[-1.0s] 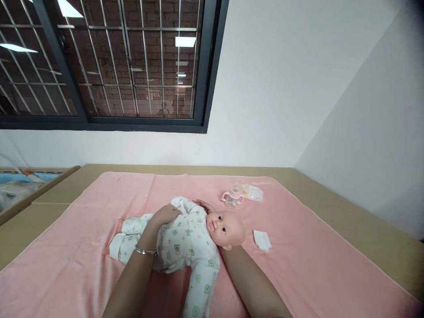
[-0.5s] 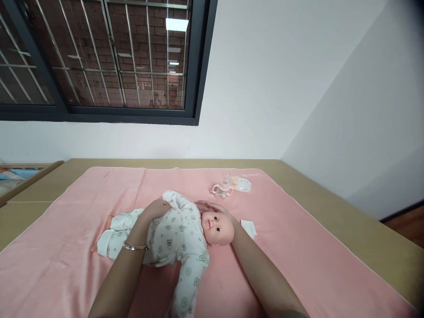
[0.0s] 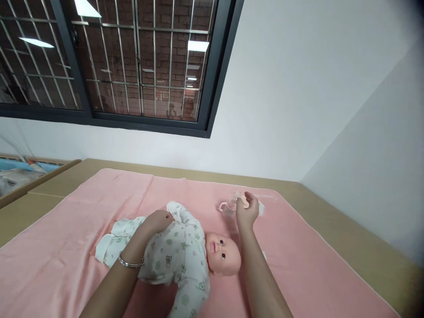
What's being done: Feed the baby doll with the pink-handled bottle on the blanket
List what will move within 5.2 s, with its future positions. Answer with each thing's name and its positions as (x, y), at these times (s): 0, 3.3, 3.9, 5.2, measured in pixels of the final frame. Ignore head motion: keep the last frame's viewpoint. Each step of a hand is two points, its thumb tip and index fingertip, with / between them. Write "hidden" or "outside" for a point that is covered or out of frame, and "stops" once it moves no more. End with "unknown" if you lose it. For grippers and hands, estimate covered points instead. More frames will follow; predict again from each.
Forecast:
clear bottle cap: (238, 197) hidden (261, 223) (261, 223)

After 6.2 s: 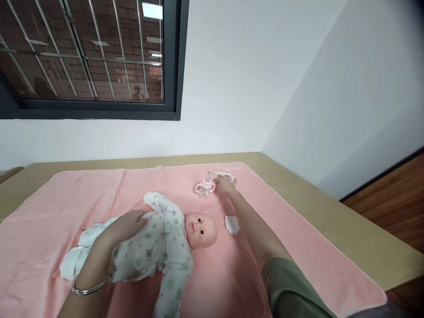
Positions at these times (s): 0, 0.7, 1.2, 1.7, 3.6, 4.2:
pink-handled baby bottle: (205, 187) (205, 187) (196, 185) (187, 183) stops
clear bottle cap: (233, 194) (234, 191) (239, 194) (239, 194) (190, 172) (191, 174)
right hand: (216, 183)/(212, 184) (237, 193)/(236, 186) unknown

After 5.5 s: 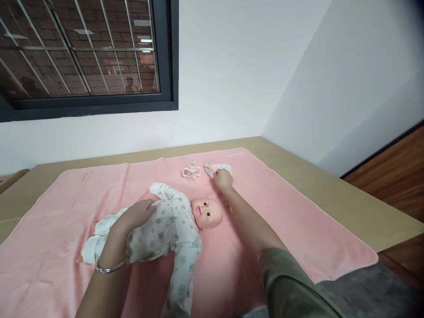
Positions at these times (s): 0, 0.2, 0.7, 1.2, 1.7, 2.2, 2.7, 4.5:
baby bottle with orange collar: (218, 170) (216, 171) (213, 182) stops
folded white wipe: (231, 208) (231, 208) (231, 208) (223, 188) (217, 171) (217, 177) (221, 178) (221, 177)
right hand: (215, 173)/(215, 175) (216, 175)/(214, 177) (230, 193)/(228, 197) unknown

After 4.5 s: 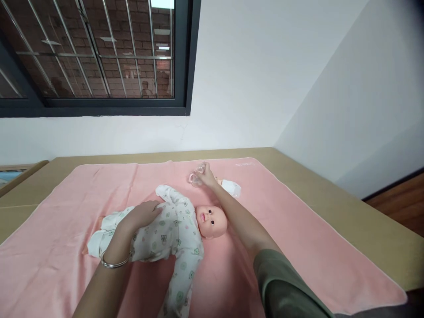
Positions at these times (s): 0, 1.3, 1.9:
clear bottle cap: (201, 168) (210, 172) (202, 190)
right hand: (194, 171)/(200, 166) (203, 177)/(206, 169) (199, 197)/(201, 186)

